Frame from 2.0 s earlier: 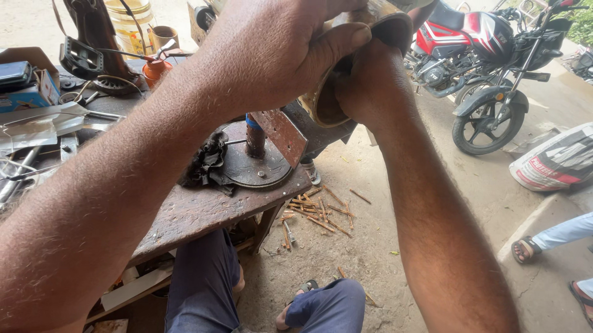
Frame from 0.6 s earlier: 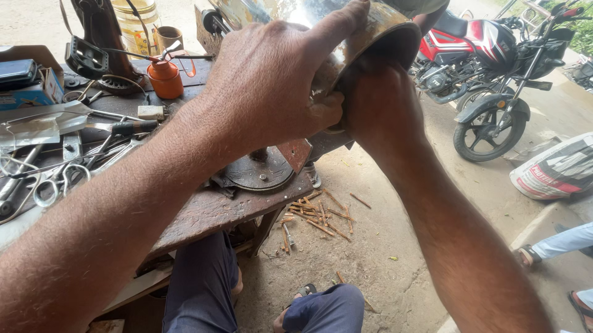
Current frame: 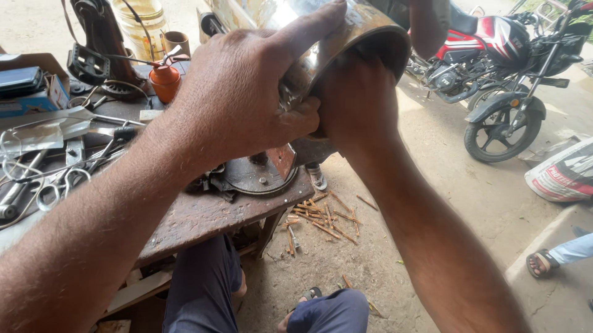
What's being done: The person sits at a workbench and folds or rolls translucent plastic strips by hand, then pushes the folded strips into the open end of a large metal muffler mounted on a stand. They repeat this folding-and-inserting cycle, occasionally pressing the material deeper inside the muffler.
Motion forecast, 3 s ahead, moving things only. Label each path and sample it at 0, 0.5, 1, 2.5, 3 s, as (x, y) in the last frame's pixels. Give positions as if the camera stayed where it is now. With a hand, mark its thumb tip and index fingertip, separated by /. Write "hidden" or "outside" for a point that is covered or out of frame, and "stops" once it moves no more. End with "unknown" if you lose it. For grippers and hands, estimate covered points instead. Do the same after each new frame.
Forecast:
rusty swivel stand with rollers: (278, 157) (279, 156) (278, 158) (262, 124) (262, 124)
right hand: (322, 91)/(327, 82) (338, 106)/(345, 96) (326, 101)/(327, 90) (305, 153)/(318, 91) (296, 150)/(310, 91)

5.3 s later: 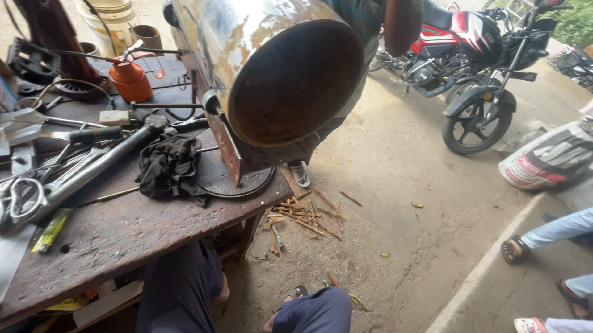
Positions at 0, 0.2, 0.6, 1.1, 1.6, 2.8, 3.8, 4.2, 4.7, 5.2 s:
translucent plastic strip: (14, 254) (14, 254) (1, 266) (134, 285) hidden (244, 323) (256, 315) (255, 309) (254, 314) (229, 319)

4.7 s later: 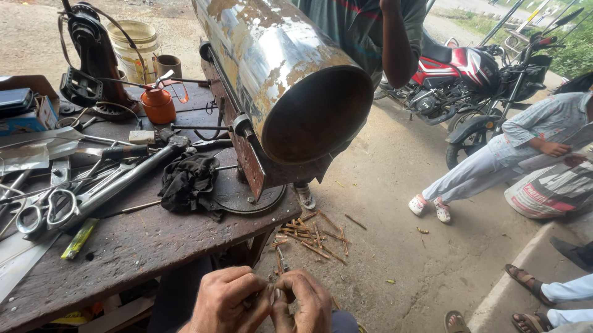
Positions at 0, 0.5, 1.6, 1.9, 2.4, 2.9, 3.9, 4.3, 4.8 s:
translucent plastic strip: (269, 322) (246, 326) (257, 323) (264, 290) (271, 309) (271, 325) (269, 332) (270, 331) outside
left hand: (265, 293)/(261, 290) (253, 303)/(254, 311) (252, 290)/(247, 288) (257, 317)/(262, 299) (257, 286)/(254, 251) (275, 288)/(281, 281) (275, 296)/(279, 287) (273, 294)/(273, 292) (268, 284)/(259, 285)
right hand: (278, 291)/(282, 289) (259, 316)/(256, 302) (270, 291)/(275, 295) (296, 270)/(281, 269) (279, 293)/(293, 277) (292, 288)/(287, 276) (292, 295)/(291, 284) (285, 291)/(282, 285) (283, 279)/(287, 280)

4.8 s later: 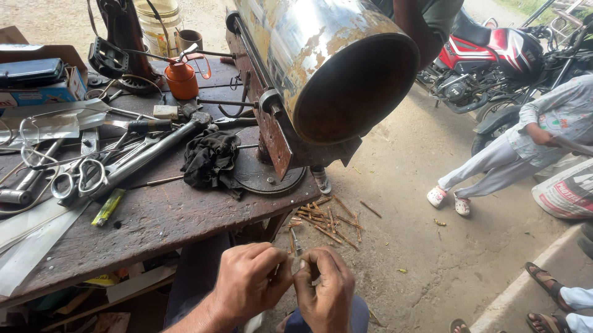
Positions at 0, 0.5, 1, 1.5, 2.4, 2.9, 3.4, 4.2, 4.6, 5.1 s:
translucent plastic strip: (264, 316) (273, 313) (281, 303) (275, 255) (266, 279) (253, 265) (270, 240) hidden hidden hidden
left hand: (288, 263)/(279, 264) (281, 291)/(281, 293) (288, 287)/(278, 288) (273, 256)/(269, 258) (249, 278)/(253, 270) (232, 252)/(236, 252) (242, 242)/(252, 225) (284, 263)/(292, 239) (279, 269)/(285, 249) (278, 281)/(283, 263)
right hand: (302, 260)/(305, 261) (285, 297)/(286, 286) (289, 282)/(292, 277) (304, 252)/(305, 255) (268, 273)/(269, 267) (257, 283)/(257, 251) (276, 254)/(273, 228) (364, 87)/(369, 84) (359, 82)/(367, 79) (362, 77)/(370, 71)

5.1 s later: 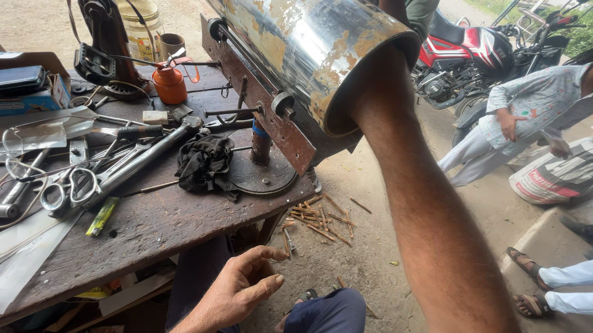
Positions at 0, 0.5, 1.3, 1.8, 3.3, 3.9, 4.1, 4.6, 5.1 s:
left hand: (282, 279)/(286, 261) (276, 289)/(280, 274) (264, 298)/(266, 287) (265, 296)/(268, 283) (316, 169)/(311, 150) (312, 174)/(308, 153) (308, 177)/(308, 153) (299, 178)/(303, 156) (280, 170)/(269, 157)
right hand: (355, 77)/(362, 70) (357, 82)/(364, 72) (363, 113)/(363, 96) (364, 105)/(366, 95) (355, 99)/(362, 86) (375, 104)/(377, 93) (367, 104)/(366, 93) (352, 121)/(354, 108) (308, 165)/(335, 98)

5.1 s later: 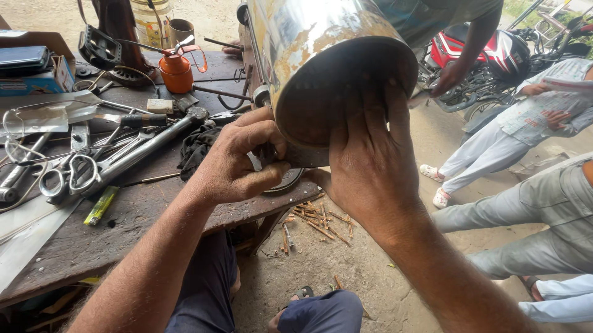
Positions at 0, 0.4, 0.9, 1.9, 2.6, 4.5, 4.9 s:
large metal cylinder with peeling paint (muffler): (315, 32) (316, 34) (314, 30) (325, 20) (321, 5) (237, 19) (331, 15)
rusty swivel stand with rollers: (258, 97) (259, 96) (258, 96) (264, 92) (282, 114) (276, 91) (274, 96)
left hand: (282, 170)/(272, 156) (282, 170)/(271, 156) (283, 169)/(273, 156) (308, 183)/(320, 143) (129, 200)/(123, 186) (57, 243)/(11, 210) (34, 223)/(17, 200)
right hand: (312, 166)/(345, 98) (320, 156)/(332, 92) (309, 173)/(331, 106) (311, 108)/(340, 106) outside (310, 163)/(344, 134) (279, 177)/(346, 128)

